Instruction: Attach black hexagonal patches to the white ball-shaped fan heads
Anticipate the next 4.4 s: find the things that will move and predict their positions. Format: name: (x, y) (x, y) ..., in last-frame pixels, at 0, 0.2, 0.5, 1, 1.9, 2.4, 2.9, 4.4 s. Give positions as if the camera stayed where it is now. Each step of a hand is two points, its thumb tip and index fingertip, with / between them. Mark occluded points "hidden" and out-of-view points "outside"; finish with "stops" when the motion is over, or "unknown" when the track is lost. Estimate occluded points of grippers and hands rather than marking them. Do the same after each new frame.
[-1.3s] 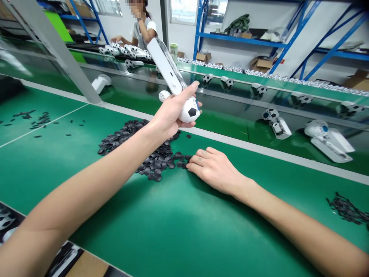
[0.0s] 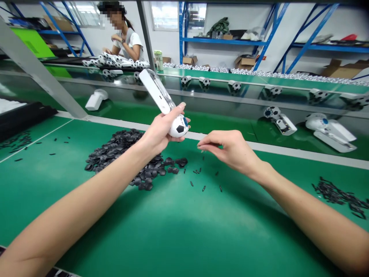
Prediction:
white handheld fan with ball head: (165, 105) (167, 105) (167, 106) (167, 106) (171, 105) (176, 113) (182, 103) (210, 115)
black hexagonal patch: (199, 146) (200, 143) (201, 142) (204, 145) (213, 127) (208, 130) (213, 125) hidden
left hand: (188, 103)/(184, 114) (190, 104)/(185, 115) (191, 104)/(186, 116) (189, 107)/(186, 117) (195, 105)/(191, 116) (199, 113)/(192, 125) (208, 133)/(194, 118) (212, 134)/(200, 137)
right hand: (201, 145)/(198, 150) (202, 144)/(199, 147) (202, 143)/(201, 146) (209, 146)/(205, 156) (215, 128)/(210, 129) (212, 132)/(207, 137) (212, 123)/(218, 128) (194, 150)/(206, 148)

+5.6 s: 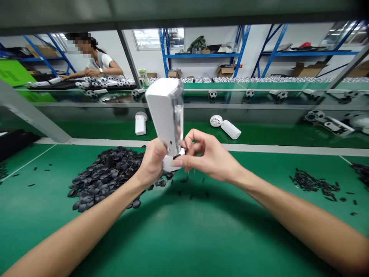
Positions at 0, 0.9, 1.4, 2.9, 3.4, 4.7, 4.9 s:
white handheld fan with ball head: (168, 127) (177, 120) hidden (233, 128) stops
white handheld fan with ball head: (225, 127) (231, 125) (173, 126) (173, 142) (175, 144) (172, 152) (176, 155)
black hexagonal patch: hidden hidden hidden (178, 142) (195, 130) (190, 129) (185, 113)
left hand: (154, 139)/(182, 149) (186, 120)/(181, 116) unknown
right hand: (167, 169)/(191, 151) (233, 128)/(234, 130) (183, 148)/(182, 130) (192, 145)/(179, 146) (200, 130)/(195, 133) (185, 127)/(191, 131) (184, 108)/(187, 114)

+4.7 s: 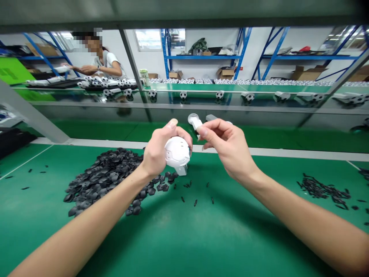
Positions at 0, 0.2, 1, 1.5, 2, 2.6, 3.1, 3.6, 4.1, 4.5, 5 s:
white handheld fan with ball head: (178, 155) (182, 160) (180, 151) (181, 150) (178, 148) (173, 145) (161, 137) (162, 137) (171, 150) (187, 173) (182, 171)
black hexagonal patch: (197, 131) (191, 114) (183, 146) (186, 144) (182, 142) (177, 132) (165, 123) hidden hidden hidden hidden
black hexagonal patch: hidden hidden hidden hidden hidden hidden (170, 177) (167, 180) (175, 158) (181, 146) (181, 149)
left hand: (179, 120)/(191, 150) (184, 120)/(195, 156) (185, 119)/(187, 133) (183, 119)/(186, 132) (197, 142)/(184, 131) (191, 129)/(177, 124) (173, 121)/(162, 118) (173, 122)/(163, 119) (167, 114)/(163, 120) (183, 125)/(179, 135) (188, 128)/(182, 136)
right hand: (193, 129)/(197, 133) (191, 108)/(193, 115) (178, 144)/(188, 150) (182, 141)/(190, 148) (184, 142)/(184, 149) (182, 160)/(184, 166) (171, 179)/(173, 179) (165, 180)/(172, 179) (176, 159)/(179, 163) (180, 145)/(186, 149) (173, 155)/(192, 149)

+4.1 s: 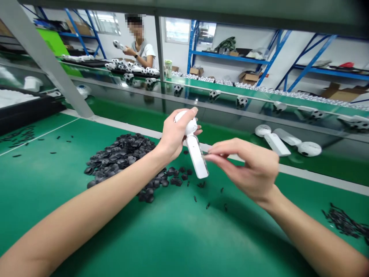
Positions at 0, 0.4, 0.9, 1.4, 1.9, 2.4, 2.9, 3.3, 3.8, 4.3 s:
white handheld fan with ball head: (193, 145) (208, 173) (205, 169) (204, 165) (177, 124) (181, 132) (191, 137) (200, 138) (202, 145) (204, 151)
black hexagonal patch: (205, 155) (207, 143) (210, 147) (210, 140) (204, 139) (199, 139) (194, 138) hidden hidden hidden
black hexagonal patch: hidden hidden hidden hidden hidden hidden (209, 141) (219, 137) (213, 149) hidden
left hand: (199, 108)/(192, 113) (213, 122)/(207, 132) (220, 126)/(210, 133) (223, 117)/(210, 129) (190, 91)/(175, 95) (195, 105)/(184, 106) (206, 113)/(201, 129) (198, 118)/(205, 131) (206, 135)/(211, 142) (217, 144)/(219, 154)
right hand: (206, 156)/(209, 161) (207, 142)/(212, 148) (201, 151)/(220, 150) (204, 137)/(219, 141) (195, 170)/(193, 169) (196, 168)/(191, 174) (209, 143)/(211, 143) (214, 137)/(221, 144) (207, 155)/(217, 155) (211, 165)/(217, 154)

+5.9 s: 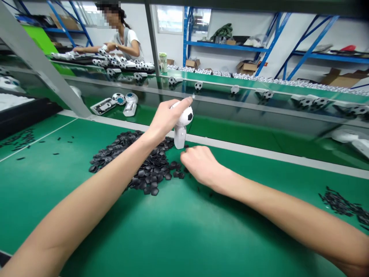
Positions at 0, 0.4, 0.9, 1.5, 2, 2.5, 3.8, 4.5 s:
white handheld fan with ball head: (182, 124) (181, 126) (207, 111) (204, 92) (198, 87) (190, 91) (198, 91) (225, 104)
black hexagonal patch: (190, 117) (185, 124) hidden hidden hidden hidden hidden hidden
black hexagonal patch: hidden (206, 138) (244, 106) (222, 126) hidden hidden hidden hidden
black hexagonal patch: hidden hidden hidden hidden hidden (189, 167) (220, 125) hidden
left hand: (193, 96)/(184, 115) (193, 104)/(182, 129) (219, 116)/(216, 104) (223, 113)/(221, 116) (221, 115)/(213, 114) (212, 111)/(205, 104) (210, 107)/(207, 117) (224, 128)/(208, 130)

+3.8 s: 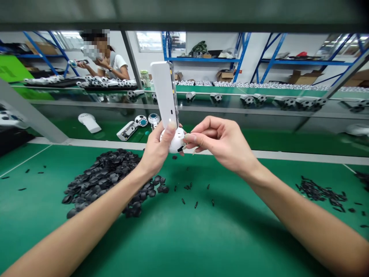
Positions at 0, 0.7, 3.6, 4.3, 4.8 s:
white handheld fan with ball head: (168, 108) (192, 118) (237, 121) stops
white handheld fan with ball head: (89, 122) (89, 122) (146, 125) (172, 150) (173, 153)
black hexagonal patch: hidden hidden hidden (183, 136) (177, 142)
left hand: (175, 123)/(181, 130) (184, 142)/(181, 142) (155, 97)/(148, 109) (177, 121)/(177, 131) (193, 142)/(178, 132)
right hand: (178, 137)/(192, 140) (172, 156)/(191, 152) unknown

